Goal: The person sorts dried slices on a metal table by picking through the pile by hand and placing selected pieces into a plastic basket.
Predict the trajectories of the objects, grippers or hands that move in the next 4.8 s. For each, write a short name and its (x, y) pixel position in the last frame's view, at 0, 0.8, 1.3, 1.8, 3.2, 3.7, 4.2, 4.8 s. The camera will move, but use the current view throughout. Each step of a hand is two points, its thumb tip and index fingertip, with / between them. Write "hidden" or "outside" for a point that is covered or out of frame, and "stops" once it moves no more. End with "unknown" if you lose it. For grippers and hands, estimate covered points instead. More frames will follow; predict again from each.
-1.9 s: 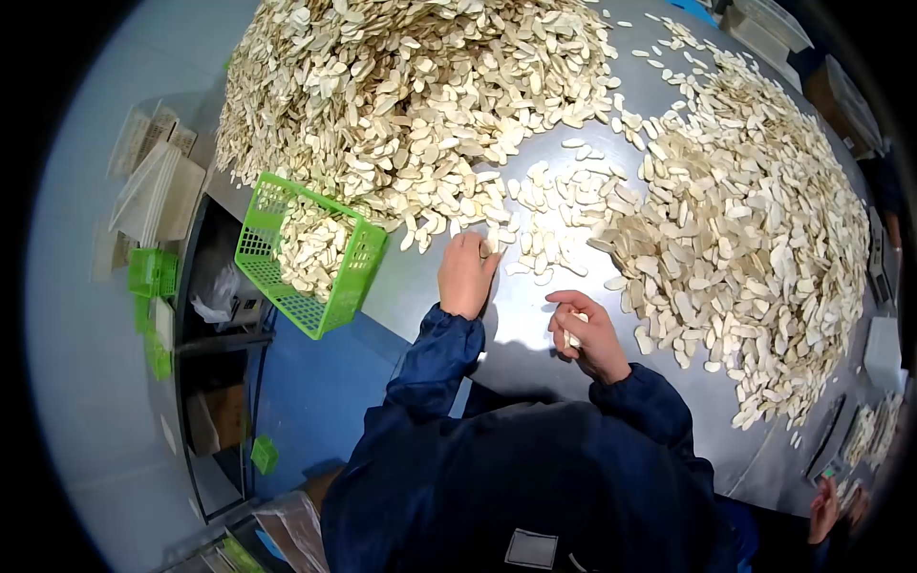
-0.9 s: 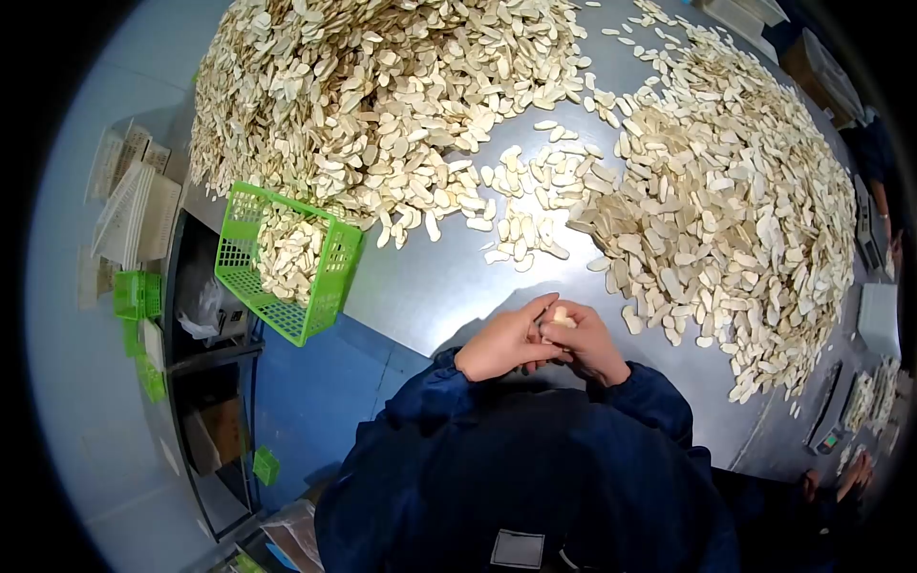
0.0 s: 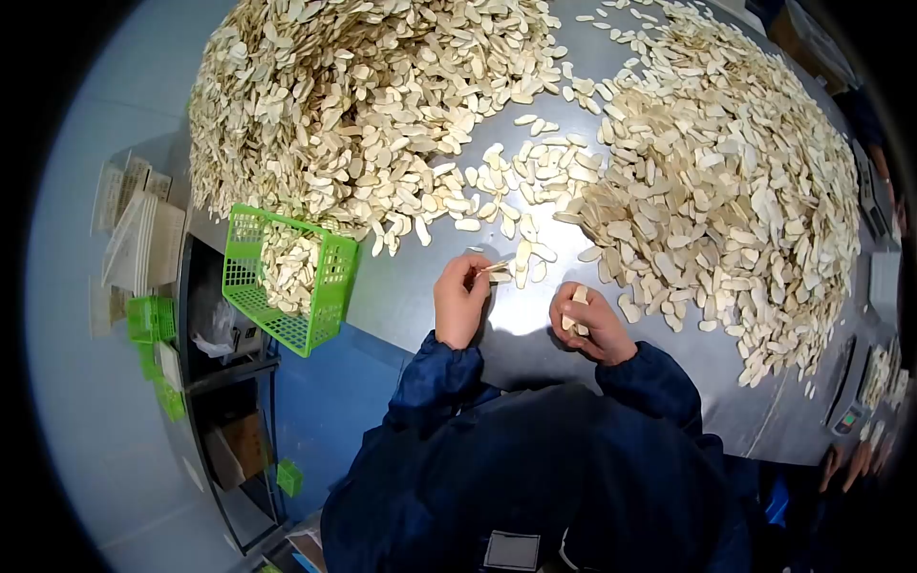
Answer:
handful of pale dried slices: (576, 312) (585, 297) (578, 329) (576, 316) (567, 338) stops
left hand: (484, 273)/(486, 266) (513, 302)/(514, 297) (524, 270)/(527, 255) (502, 226)/(497, 223) (551, 211)/(536, 170) (488, 233)/(470, 202) (484, 264)/(486, 245) (519, 261)/(518, 240)
right hand: (564, 303)/(566, 309) (567, 283)/(565, 283) (568, 334)/(557, 333) (565, 300)/(547, 303) (548, 334)/(535, 312) (550, 338)/(530, 324) stops

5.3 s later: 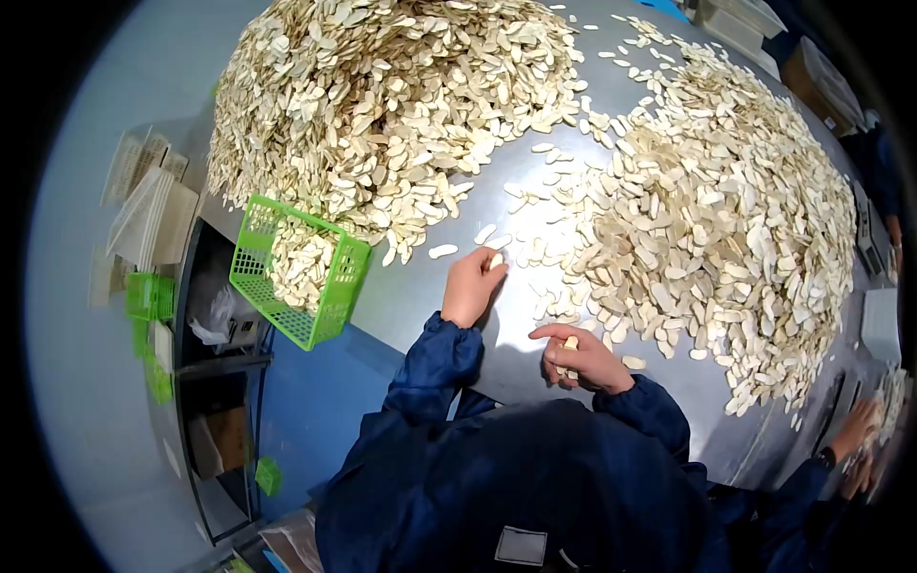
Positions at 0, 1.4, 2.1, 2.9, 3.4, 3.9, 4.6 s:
handful of pale dried slices: (569, 360) (568, 342) (562, 330) hidden hidden hidden hidden
left hand: (505, 266)/(501, 267) (488, 263)/(491, 255) (469, 254)/(460, 255) (398, 247)/(396, 236) (443, 194)/(443, 187) (415, 262)/(401, 235) (500, 352)/(520, 317)
right hand: (550, 354)/(533, 339) (565, 314)/(543, 314) (565, 301)/(550, 306) (479, 304)/(465, 308) (567, 333)/(553, 332) (680, 459)/(667, 452) (557, 482)/(556, 484)

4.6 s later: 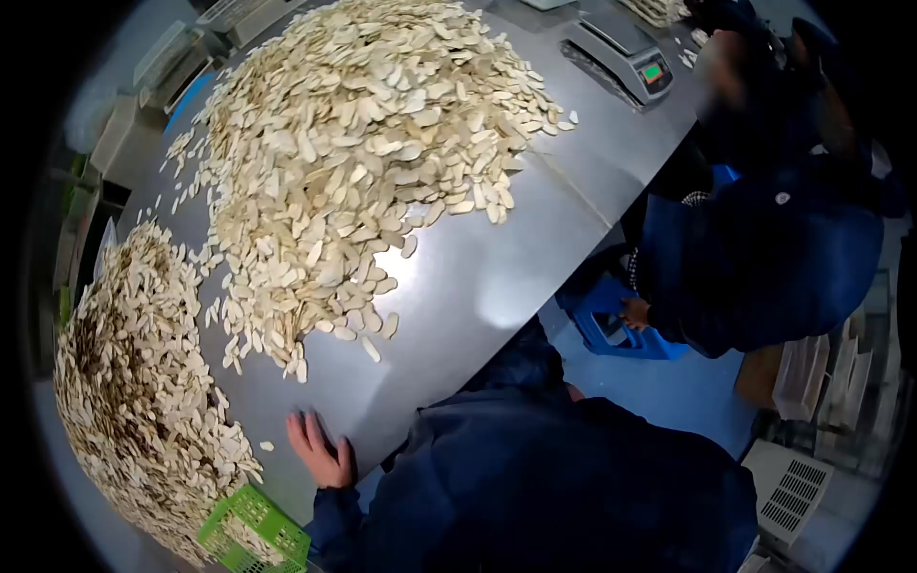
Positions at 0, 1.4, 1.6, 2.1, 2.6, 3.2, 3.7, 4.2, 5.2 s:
left hand: (338, 440)/(308, 415) (324, 466)/(296, 447) (310, 475)/(285, 463) (320, 466)/(296, 452) (320, 474)/(294, 462) (289, 475)/(272, 459) (289, 466)/(287, 456) (281, 461)/(279, 447) (266, 441)/(286, 438)
right hand: (552, 398)/(557, 397) (504, 431)/(507, 430) (499, 421)/(500, 419) (489, 416)/(491, 413) (497, 425)/(504, 422) (217, 415)/(217, 398) (219, 419)/(197, 404) (282, 281)/(263, 263) (234, 424)/(233, 414)

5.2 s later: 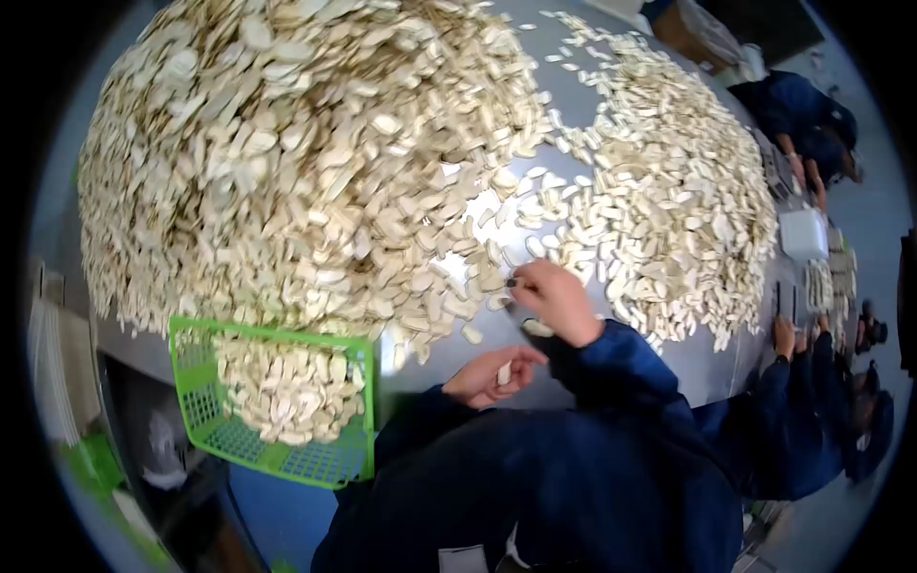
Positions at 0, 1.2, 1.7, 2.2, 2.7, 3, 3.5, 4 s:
left hand: (515, 341)/(542, 357) (527, 357)/(545, 360) (526, 355)/(544, 358) (528, 355)/(547, 357) (527, 354)/(546, 358) (527, 353)/(547, 356) (522, 341)/(545, 352) (525, 356)/(536, 368)
right hand: (512, 297)/(517, 287) (556, 206)/(549, 191) (571, 220)/(569, 204) (565, 181)/(559, 168) (550, 207)/(548, 204) (529, 188)/(525, 183) (512, 250)/(519, 245) (497, 242)/(487, 228)

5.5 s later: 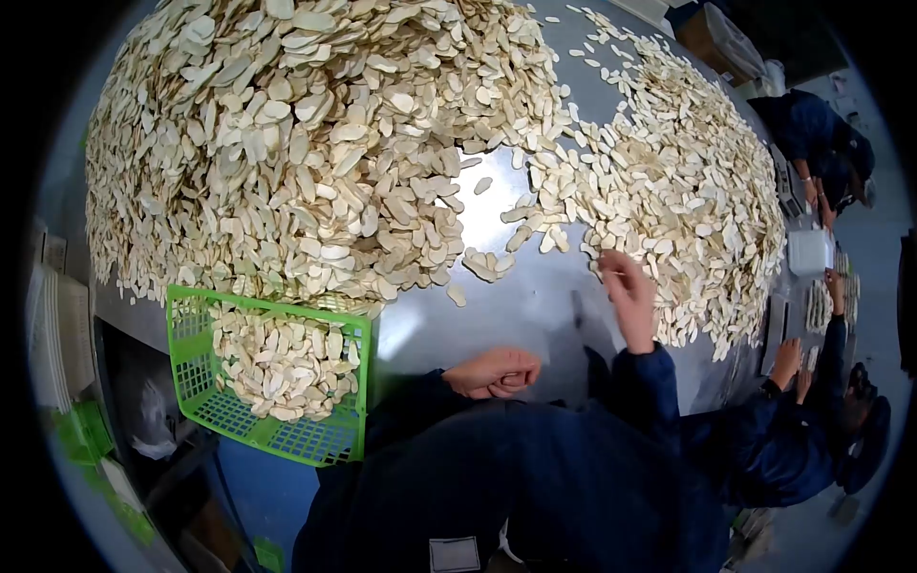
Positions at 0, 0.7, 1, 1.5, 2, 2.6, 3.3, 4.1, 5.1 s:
left hand: (534, 363)/(527, 382) (536, 366)/(528, 386) (534, 366)/(527, 387) (534, 364)/(532, 385) (535, 360)/(542, 377) (535, 356)/(542, 370) stops
right hand: (600, 274)/(601, 256) (498, 308)/(497, 286) (531, 227)/(531, 209) (640, 149)/(646, 138) (542, 146)/(530, 132) (566, 211)/(552, 195) (552, 261)/(552, 249) (552, 206)/(546, 174) (604, 213)/(609, 187)

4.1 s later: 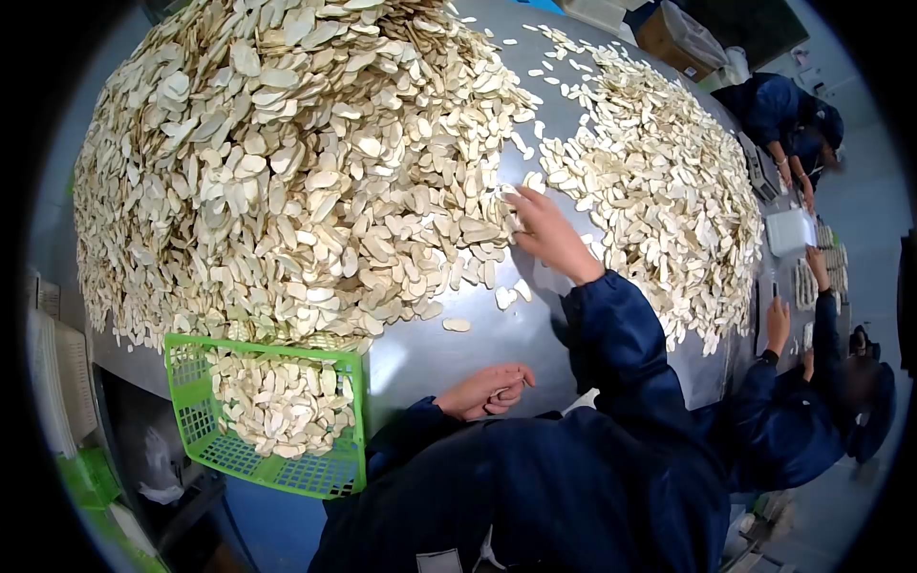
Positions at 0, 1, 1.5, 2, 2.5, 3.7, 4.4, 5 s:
right hand: (522, 229)/(513, 199) (573, 228)/(576, 203) (518, 249)/(518, 221) (567, 228)/(565, 215) (540, 270)/(537, 260) (439, 310)/(427, 292) (454, 241)/(447, 235) (448, 259)/(444, 250)

